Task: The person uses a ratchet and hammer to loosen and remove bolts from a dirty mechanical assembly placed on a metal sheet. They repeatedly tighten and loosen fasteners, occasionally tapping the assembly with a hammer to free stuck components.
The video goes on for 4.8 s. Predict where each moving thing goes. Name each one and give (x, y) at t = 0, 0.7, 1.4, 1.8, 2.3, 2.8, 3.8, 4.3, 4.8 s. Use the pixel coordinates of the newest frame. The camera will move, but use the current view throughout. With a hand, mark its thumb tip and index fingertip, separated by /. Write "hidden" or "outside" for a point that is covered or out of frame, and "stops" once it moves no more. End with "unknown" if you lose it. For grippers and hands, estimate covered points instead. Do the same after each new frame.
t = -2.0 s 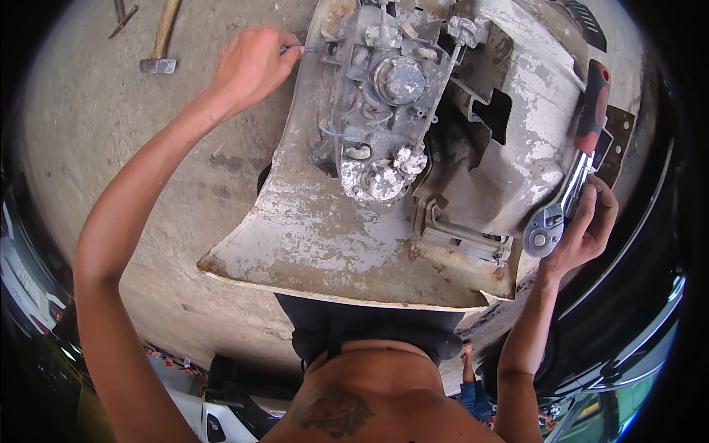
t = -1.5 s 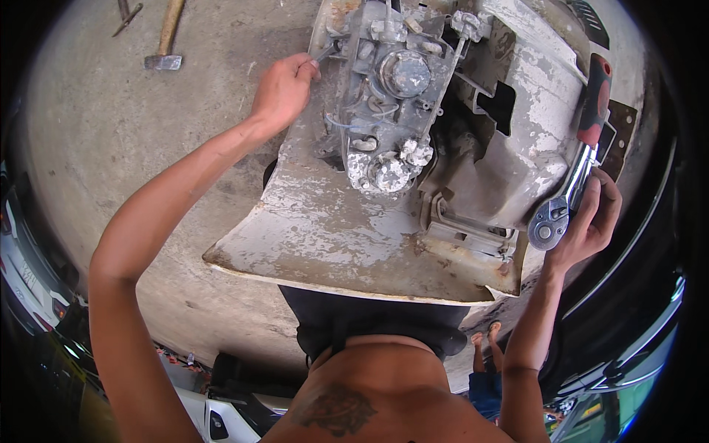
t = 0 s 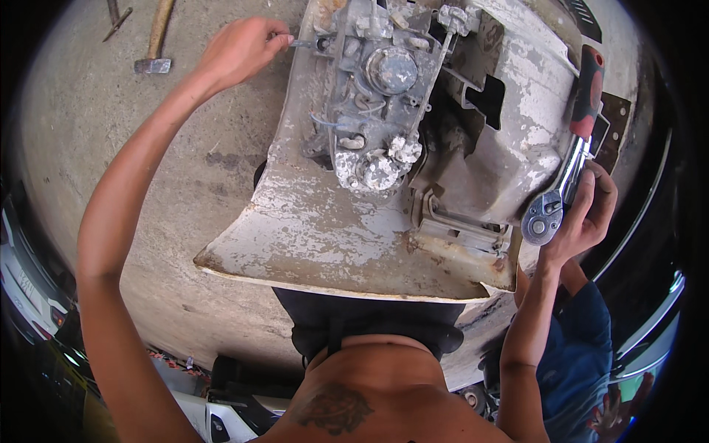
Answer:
small silver combination wrench: (295, 43) (290, 46) (295, 39) (298, 42) (305, 52) (300, 41) (297, 47) (299, 42) (305, 57)
left hand: (284, 39)/(277, 36) (280, 48)/(276, 52) (282, 45)/(284, 30) (275, 50)/(291, 33) (284, 76)/(292, 58) (283, 39)/(288, 30) (284, 53)/(284, 43) (285, 38)/(285, 38) (290, 61)/(290, 69)

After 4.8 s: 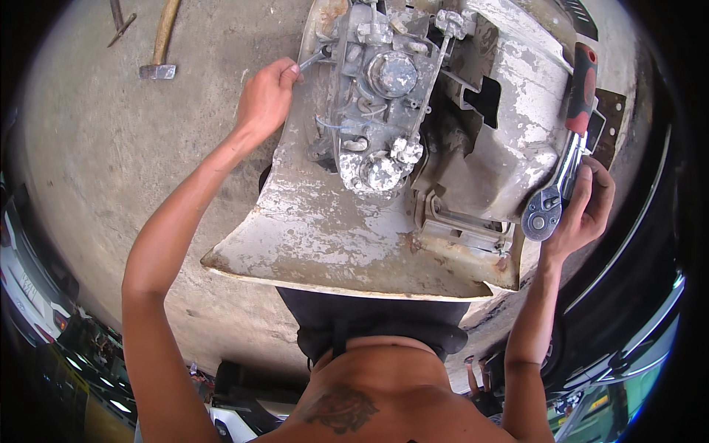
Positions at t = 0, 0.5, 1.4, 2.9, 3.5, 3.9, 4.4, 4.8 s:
small silver combination wrench: (308, 62) (300, 40) (303, 48) (300, 45) (302, 44) (307, 62) (294, 46) (307, 44)
left hand: (294, 66)/(294, 75) (290, 34)/(278, 40) (291, 46)/(285, 43) (280, 52)/(278, 54) (287, 45)/(288, 33) (297, 71)/(298, 70) (286, 47)/(285, 40) (293, 42)/(294, 36)

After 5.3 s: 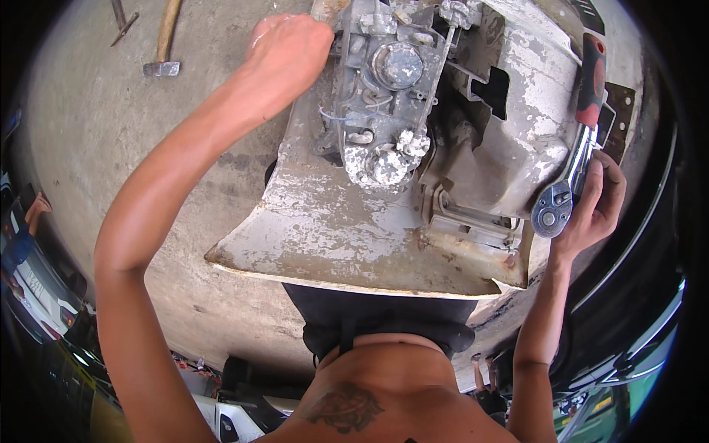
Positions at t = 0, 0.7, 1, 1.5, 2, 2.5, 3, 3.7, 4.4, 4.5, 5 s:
small silver combination wrench: (317, 41) (326, 46) (256, 44) (318, 21) (454, 5) outside hidden hidden hidden hidden hidden
left hand: (307, 47)/(305, 43) (300, 60)/(309, 50) (249, 51)/(249, 49) (367, 154)/(381, 170) (319, 39)/(332, 36) (331, 38)/(340, 33) (321, 42)/(318, 59) (299, 62)/(315, 65) (327, 68)/(332, 58) (328, 69)/(331, 57) (326, 67)/(318, 44)
right hand: (598, 165)/(594, 154) (599, 161)/(597, 149) (601, 162)/(598, 150) (424, 160)/(384, 110) outside/(424, 46) (324, 8)/(352, 12) (301, 30)/(321, 20) (308, 76)/(315, 70) (302, 43)/(310, 34) (304, 46)/(310, 35) (287, 29)/(309, 28)

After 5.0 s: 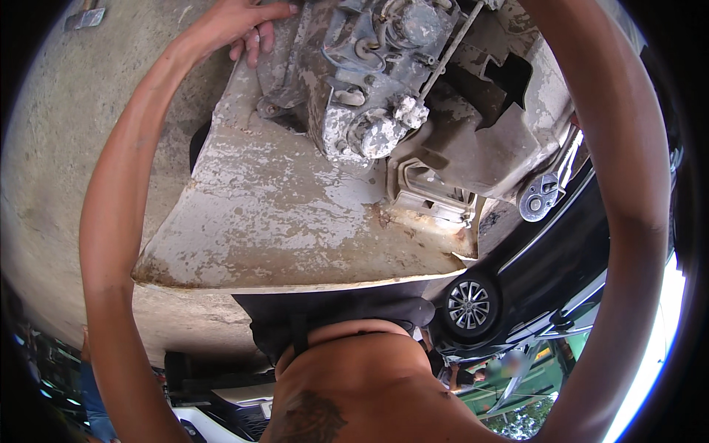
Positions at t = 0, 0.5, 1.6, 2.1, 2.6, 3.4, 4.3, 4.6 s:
left hand: (286, 12)/outside (285, 11)/outside outside outside (219, 11)/(224, 5) (197, 57)/(184, 53) stops

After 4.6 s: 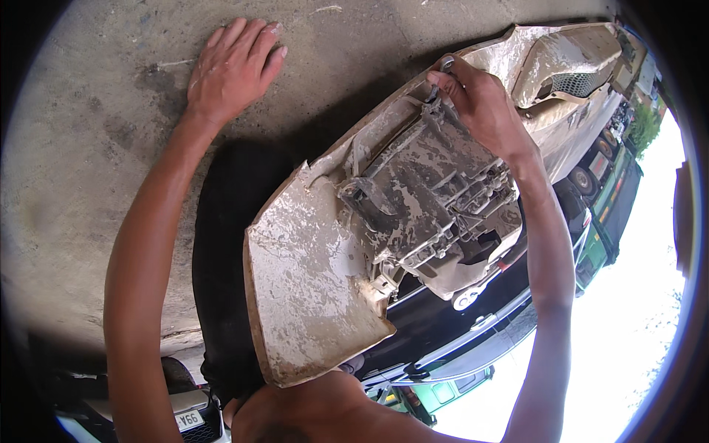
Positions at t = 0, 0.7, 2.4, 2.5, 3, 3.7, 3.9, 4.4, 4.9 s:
small silver combination wrench: (438, 84) hidden (413, 69) (426, 57) (363, 52) (259, 62) stops
chrome socket with extension bar: (481, 276) (481, 276) (483, 129) (485, 130) (477, 117) (509, 280) (482, 265) (478, 284) (481, 264)
left hand: (279, 46)/(272, 25) (413, 28)/(391, 33) (411, 52)/(401, 51) (419, 48)/(410, 42) (427, 75)/(410, 61) outside unknown
right hand: (431, 80)/(448, 86) (408, 59)/(406, 53) (481, 129)/(490, 138) (480, 127)/(489, 138) (476, 132)/(478, 133) (497, 283)/(491, 276) (474, 278)/(469, 274) (473, 285)/(472, 282) (473, 273)/(473, 269)

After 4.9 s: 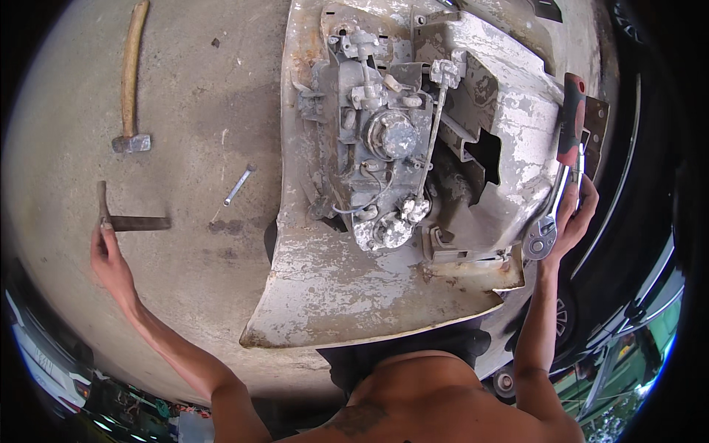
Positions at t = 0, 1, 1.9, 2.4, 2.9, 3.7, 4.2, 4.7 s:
rusty pointed chipping hammer: (124, 224) (221, 229) (253, 156) (168, 125) (210, 116) (251, 152) (202, 151) (116, 193)
chrome socket with extension bar: (580, 166) (568, 147) (573, 158) (572, 158) (574, 160) (572, 158) (577, 162) (577, 163)
left hand: (112, 218)/(109, 214) (234, 224)/(229, 222) (243, 159)/(225, 147) (177, 144)/(173, 151) (201, 134)/(191, 137) (227, 151)/(208, 150) (196, 150)/(182, 144) (158, 181)/(165, 186)
right hand: (575, 188)/(580, 178) (569, 174)/(583, 162) (577, 184)/(589, 172) (576, 183)/(588, 172) (577, 180)/(591, 170) (575, 182)/(591, 173) (578, 187)/(591, 175) (579, 187)/(593, 176)

